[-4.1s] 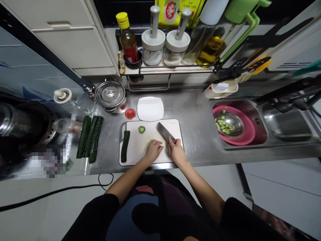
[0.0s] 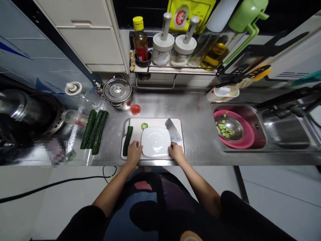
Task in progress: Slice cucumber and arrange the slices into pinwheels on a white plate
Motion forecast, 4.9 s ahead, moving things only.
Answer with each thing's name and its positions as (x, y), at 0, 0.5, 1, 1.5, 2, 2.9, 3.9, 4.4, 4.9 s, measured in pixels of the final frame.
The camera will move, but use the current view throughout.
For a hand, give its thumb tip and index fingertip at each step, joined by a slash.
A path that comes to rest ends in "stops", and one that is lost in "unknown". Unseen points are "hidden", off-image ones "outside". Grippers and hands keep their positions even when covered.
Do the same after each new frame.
thin cucumber slice: hidden hidden (146, 126) (152, 132) (154, 137) (157, 133) (157, 131) stops
left hand: (141, 146)/(140, 144) (143, 127)/(142, 125) (145, 126)/(145, 126) (153, 131)/(150, 132) (155, 139)/(153, 136) (154, 132)/(156, 132) (155, 131)/(156, 130) (153, 136)/(156, 134) (154, 137)/(156, 134)
right hand: (171, 147)/(169, 147) (171, 146)/(170, 142) (172, 148)/(171, 144) (161, 135)/(159, 132) (156, 137)/(156, 136) (158, 134)/(160, 134) (159, 133)/(158, 133) (157, 142)/(155, 136) (157, 142)/(155, 136)

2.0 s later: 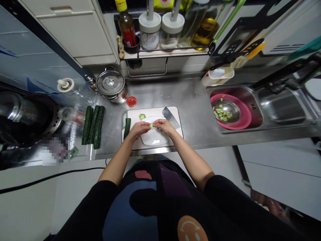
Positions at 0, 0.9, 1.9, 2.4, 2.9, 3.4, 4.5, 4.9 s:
left hand: (152, 128)/(150, 125) (151, 121)/(153, 121) (152, 121)/(153, 120) (151, 126)/(154, 123) (151, 126)/(154, 123) (146, 121)/(147, 120) (141, 115)/(141, 114) (137, 116)/(140, 115)

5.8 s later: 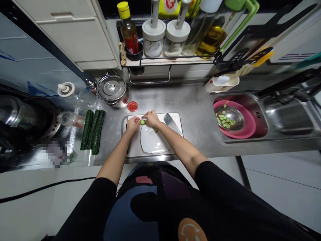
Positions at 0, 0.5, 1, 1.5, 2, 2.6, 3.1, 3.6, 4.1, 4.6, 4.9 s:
thin cucumber slice: hidden hidden hidden hidden hidden (144, 123) (155, 132) (156, 133) (157, 131) stops
left hand: (138, 122)/(140, 120) (141, 124)/(141, 122) (140, 124)/(141, 122) (141, 124)/(141, 122) (142, 123)/(142, 123) (141, 119)/(145, 126) (155, 130)/(153, 131) (156, 132)/(154, 132) (156, 131)/(153, 130) (152, 128)/(151, 129) (151, 129)/(152, 129)
right hand: (145, 121)/(141, 119) (144, 122)/(142, 122) (145, 121)/(142, 122) (145, 120)/(142, 121) (144, 121)/(142, 122) (151, 120)/(148, 121) (159, 132)/(157, 128) (157, 134)/(155, 131) (159, 133)/(158, 132) (159, 127)/(158, 128) (160, 126)/(158, 127)

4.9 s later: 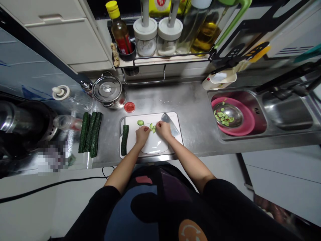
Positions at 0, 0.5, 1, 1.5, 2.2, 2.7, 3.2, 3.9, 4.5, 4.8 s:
thin cucumber slice: hidden hidden hidden hidden hidden (141, 123) (142, 123) (158, 136) (163, 135) (165, 136)
left hand: (149, 129)/(149, 130) (149, 129)/(150, 130) (149, 129)/(148, 127) (152, 136)/(153, 130) (149, 134)/(150, 129) (139, 123)/(140, 122) (143, 123)/(142, 123) (156, 136)/(155, 135) (161, 138)/(162, 140) (159, 144)/(162, 140)
right hand: (158, 126)/(156, 127) (157, 125)/(154, 126) (158, 126)/(156, 125) (155, 133)/(152, 128) (156, 132)/(153, 127) (159, 135)/(154, 132) (155, 130)/(151, 127) (159, 136)/(160, 135) (165, 133)/(163, 135) (169, 132)/(166, 133)

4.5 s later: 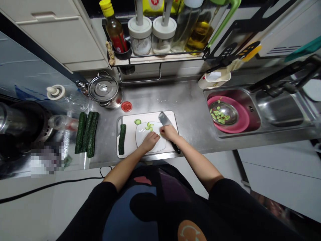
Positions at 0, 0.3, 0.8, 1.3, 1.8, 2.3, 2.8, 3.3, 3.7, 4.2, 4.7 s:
thin cucumber slice: hidden hidden hidden hidden hidden hidden hidden (137, 120) (152, 131) (157, 136) (161, 135)
left hand: (158, 137)/(160, 139) (157, 143)/(160, 139) (160, 148)/(160, 138) (161, 148)/(160, 138) (161, 147)/(160, 138) (136, 123)/(136, 121) (137, 123)/(136, 121) (138, 120)/(137, 119) (153, 129)/(151, 129) (156, 134)/(157, 136) (157, 136)/(158, 133)
right hand: (162, 132)/(160, 134) (166, 131)/(163, 132) (162, 143)/(160, 135) (163, 142)/(160, 135) (163, 142)/(160, 135) (163, 139)/(159, 135) (152, 150)/(148, 146) (153, 141)/(149, 141) (152, 130)/(153, 130) (158, 136)/(158, 136) (164, 138)/(164, 138)

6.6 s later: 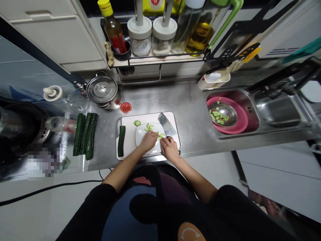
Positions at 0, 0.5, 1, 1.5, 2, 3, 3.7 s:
thin cucumber slice: hidden hidden hidden hidden (136, 122) (152, 144) (153, 145)
left hand: (157, 137)/(159, 137) (154, 134)/(157, 133) (137, 125)/(137, 122) (137, 123)/(136, 123) (134, 122)/(135, 122) (149, 145)/(151, 144) (150, 148)/(151, 149)
right hand: (161, 145)/(159, 140) (162, 144)/(159, 139) (160, 146)/(155, 142) (161, 146)/(157, 142) (162, 143)/(157, 140) (155, 145)/(154, 144) (156, 148)/(155, 149)

